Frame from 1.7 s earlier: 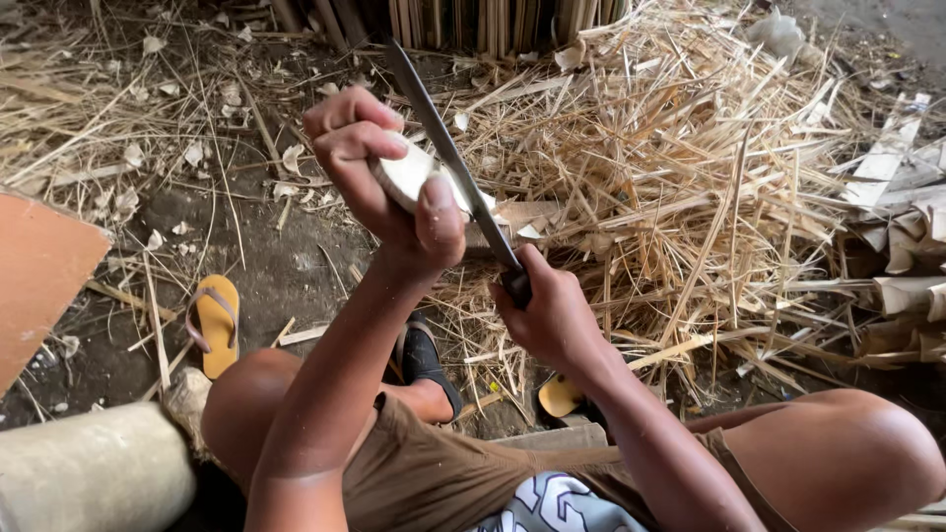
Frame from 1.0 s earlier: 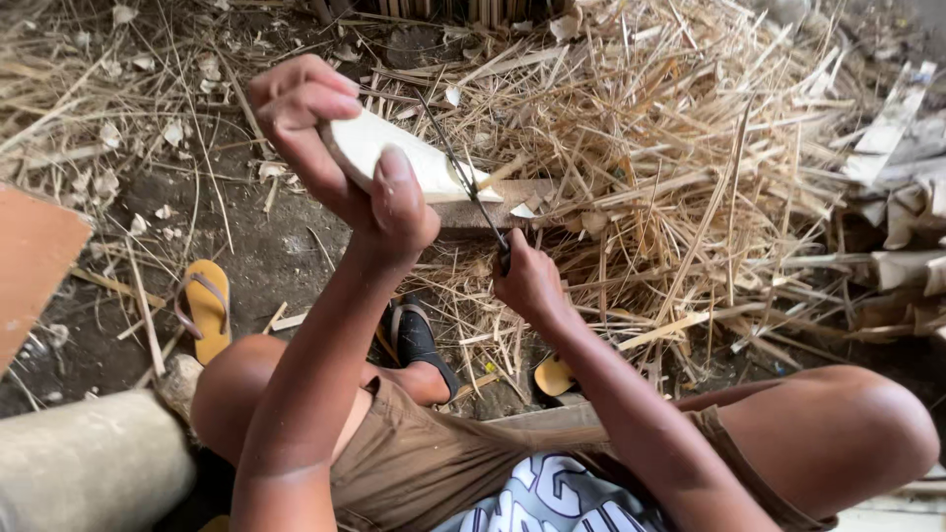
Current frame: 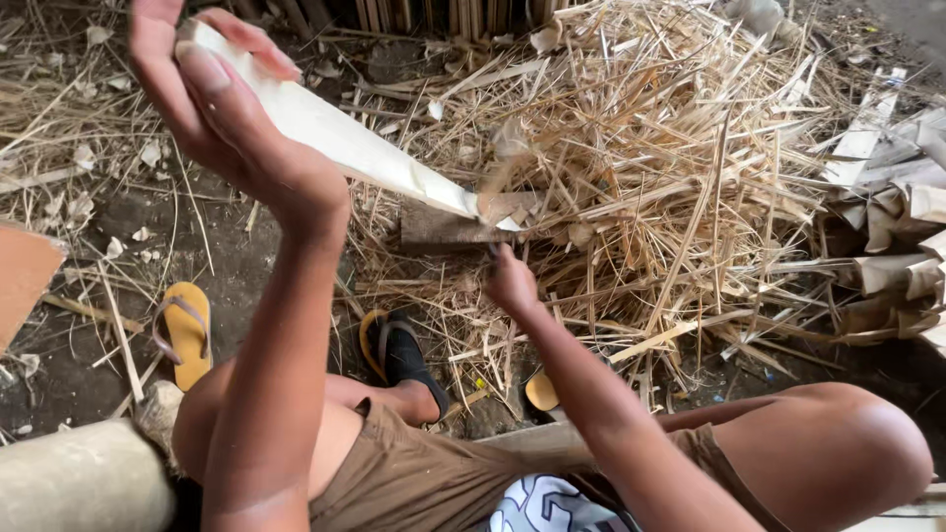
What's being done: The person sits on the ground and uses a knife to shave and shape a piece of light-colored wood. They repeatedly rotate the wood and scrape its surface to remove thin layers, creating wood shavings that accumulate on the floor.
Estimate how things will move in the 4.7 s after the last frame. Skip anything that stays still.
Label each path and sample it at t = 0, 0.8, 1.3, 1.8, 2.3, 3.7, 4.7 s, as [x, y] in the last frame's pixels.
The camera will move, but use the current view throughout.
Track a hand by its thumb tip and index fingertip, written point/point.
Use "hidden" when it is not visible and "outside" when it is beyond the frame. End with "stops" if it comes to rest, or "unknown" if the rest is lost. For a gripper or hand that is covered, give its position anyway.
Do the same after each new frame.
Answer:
long knife with dark handle: [494, 236] [446, 186] [443, 188] [423, 178] [418, 182] [512, 219] [502, 235]
pale split bamboo piece: [347, 140] [428, 219] [406, 219] [390, 208] [407, 195] [373, 186] [375, 186]
left hand: [212, 76]/outside [393, 260]/[369, 182] [368, 249]/[335, 176] [351, 225]/[312, 152] [360, 203]/[331, 147] [247, 160]/[333, 129] [241, 172]/[337, 152]
right hand: [481, 274]/[497, 262] [473, 287]/[491, 281] [478, 280]/[495, 268] [469, 286]/[484, 271] [472, 267]/[482, 256] [529, 282]/[531, 271] [509, 267]/[518, 264]

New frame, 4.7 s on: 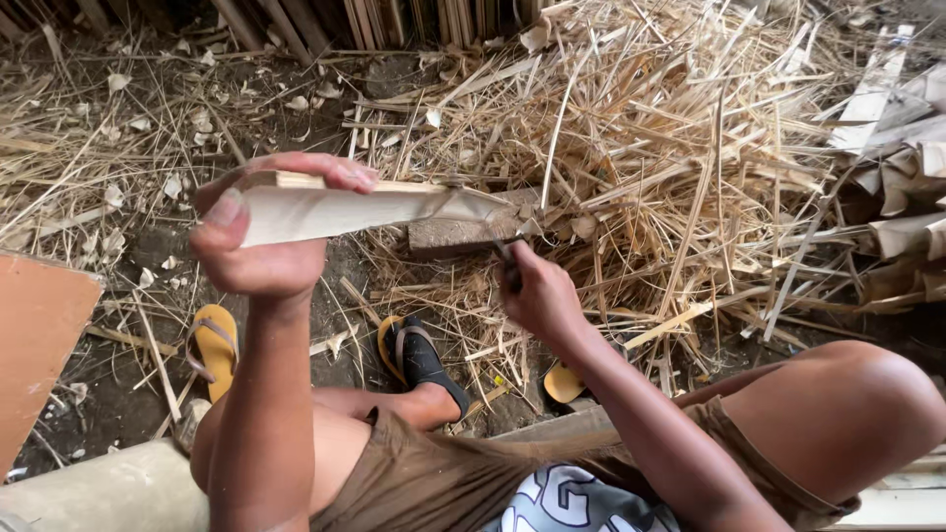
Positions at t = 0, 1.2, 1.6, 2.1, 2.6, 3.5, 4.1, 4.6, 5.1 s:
long knife with dark handle: [495, 244] [454, 199] [507, 233] [418, 209] [445, 224] [441, 171] [477, 217] [526, 261] [500, 183]
pale split bamboo piece: [355, 207] [340, 196] [315, 191] [313, 183] [331, 180] [359, 143] [367, 144] [347, 125] [292, 150]
left hand: [227, 204]/[317, 178] [215, 178]/[301, 135] [154, 165]/[218, 113] [331, 148]/[256, 128] [307, 137]/[177, 127] [390, 134]/[237, 93] [370, 98]/[235, 50] [381, 120]/[359, 123] [305, 119]/[300, 108]
right hand: [505, 275]/[513, 272] [480, 277]/[494, 270] [519, 283]/[527, 270] [468, 312]/[477, 297] [474, 300]/[483, 291] [478, 291]/[491, 281] [496, 283]/[501, 271] [531, 305]/[538, 297] [502, 240]/[510, 230]

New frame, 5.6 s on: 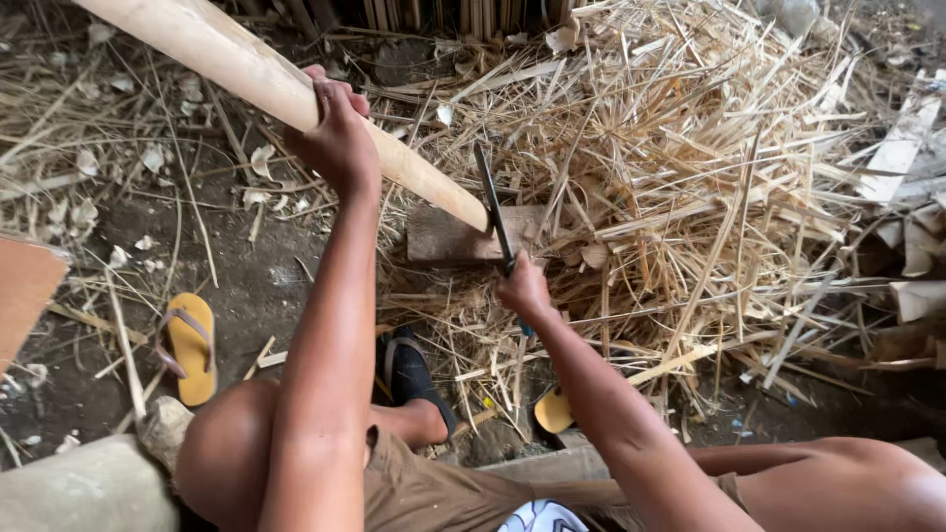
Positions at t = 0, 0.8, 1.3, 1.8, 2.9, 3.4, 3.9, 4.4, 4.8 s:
long knife with dark handle: [500, 229] [510, 231] [506, 219] [531, 192] [535, 205] [538, 233] [443, 211] [460, 251] [390, 200]
pale split bamboo piece: [318, 106] [306, 132] [312, 109] [314, 113] [456, 243] [368, 125] [365, 186] [347, 182] [329, 172]
left hand: [328, 83]/[323, 76] [327, 92]/[310, 73] [337, 87]/[327, 73] [337, 81]/[322, 64] [510, 253]/[496, 209] [408, 124]/[396, 95] [363, 162]/[305, 107] [353, 179]/[273, 116] [337, 162]/[243, 94]
right hand: [501, 275]/[511, 263] [511, 277]/[512, 269] [504, 268]/[515, 262] [513, 246]/[523, 235] [520, 288]/[530, 285] [520, 289]/[533, 283] [480, 318]/[500, 307] [464, 293]/[475, 286] [460, 309]/[469, 294]

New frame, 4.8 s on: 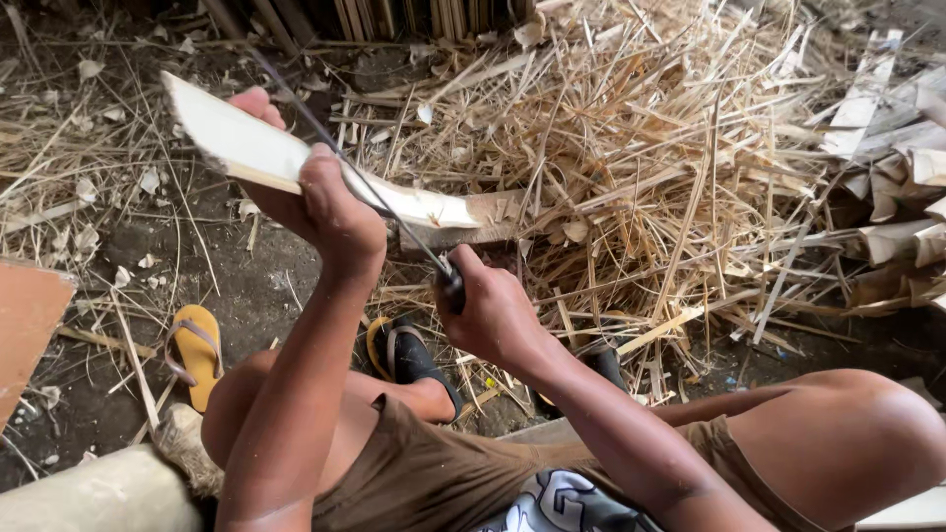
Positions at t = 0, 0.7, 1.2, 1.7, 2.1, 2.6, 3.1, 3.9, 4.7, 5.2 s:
long knife with dark handle: [377, 199] [471, 232] [494, 239] [424, 184] [440, 192] [495, 237] [460, 211] [503, 221] [467, 230] [428, 228]
pale split bamboo piece: [318, 170] [276, 152] [302, 169] [346, 192] [302, 172] [313, 185] [340, 163] [295, 164] [311, 154] [296, 148]
left hand: [324, 159]/[236, 107] [256, 129]/[196, 67] [287, 148]/[232, 92] [350, 193]/[292, 125] [300, 161]/[245, 105] [290, 174]/[228, 102] [319, 151]/[343, 114] [259, 110]/[231, 100] [289, 119]/[323, 119] [260, 86]/[258, 74]
right hand: [453, 294]/[460, 280] [491, 270]/[500, 260] [499, 277]/[507, 277] [454, 269]/[465, 255] [465, 265]/[471, 255] [496, 263]/[502, 261] [487, 296]/[494, 275] [520, 284]/[522, 270] [503, 294]/[502, 276] [461, 295]/[464, 280]

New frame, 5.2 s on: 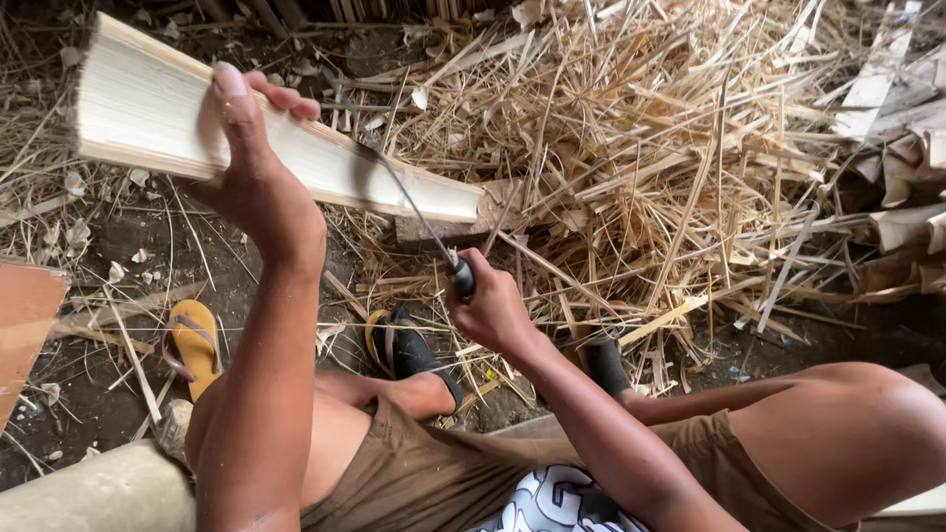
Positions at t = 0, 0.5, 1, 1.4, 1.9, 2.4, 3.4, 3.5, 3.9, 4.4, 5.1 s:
long knife with dark handle: [424, 225] [578, 242] [513, 244] [452, 205] [427, 184] [492, 223] [525, 246] [525, 250] [494, 143] [538, 82] [595, 61]
pale split bamboo piece: [281, 151] [221, 149] [332, 131] [325, 122] [317, 113] [337, 121] [350, 112] [347, 126] [272, 143] [264, 152] [263, 147]
left hand: [239, 88]/[238, 75] [142, 82]/[165, 78] [369, 124]/[307, 71] [343, 111]/[282, 50] [335, 101]/[279, 59] [376, 118]/[286, 72] [395, 123]/[378, 96] [396, 130]/[381, 102] [300, 113]/[294, 103] [303, 129]/[279, 114] [315, 126]/[292, 107]
right hand: [460, 292]/[463, 276] [569, 286]/[570, 278] [531, 297]/[531, 271] [477, 286]/[482, 280] [482, 287]/[486, 274] [522, 286]/[518, 276] [525, 299]/[538, 283] [524, 296]/[536, 281] [496, 253]/[509, 237] [514, 166]/[534, 156] [534, 147]/[545, 142]

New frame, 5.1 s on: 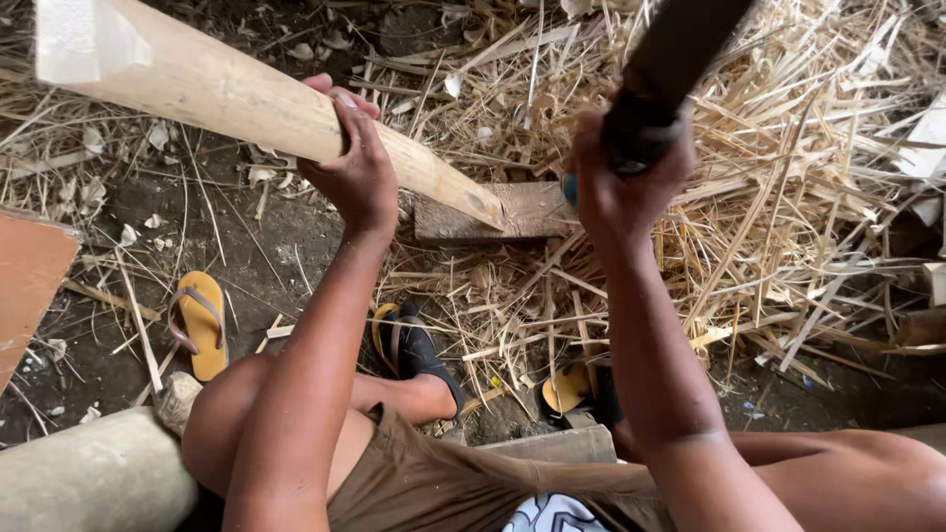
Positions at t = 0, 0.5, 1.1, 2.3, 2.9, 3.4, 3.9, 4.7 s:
long knife with dark handle: [673, 66] [544, 111] [538, 131] [518, 205] [565, 170] stops
pale split bamboo piece: [303, 123] [302, 122] [303, 119] [308, 114] [408, 84] [867, 234] hidden hidden
brownish split bamboo piece: hidden hidden hidden hidden hidden outside outside [865, 419]
left hand: [358, 104]/[337, 83] [351, 98]/[334, 81] [349, 98]/[331, 79] [358, 95]/[336, 75] [381, 15]/[387, 31] [859, 283]/[838, 235] [883, 449]/[904, 412] [829, 414]/[814, 382]
right hand: [583, 147]/[596, 144] [529, 202]/[537, 205] [539, 226]/[546, 224] [528, 270]/[531, 253] [596, 250]/[604, 176] [756, 397]/[826, 375] [874, 431]/[904, 443] [778, 474]/[802, 459]

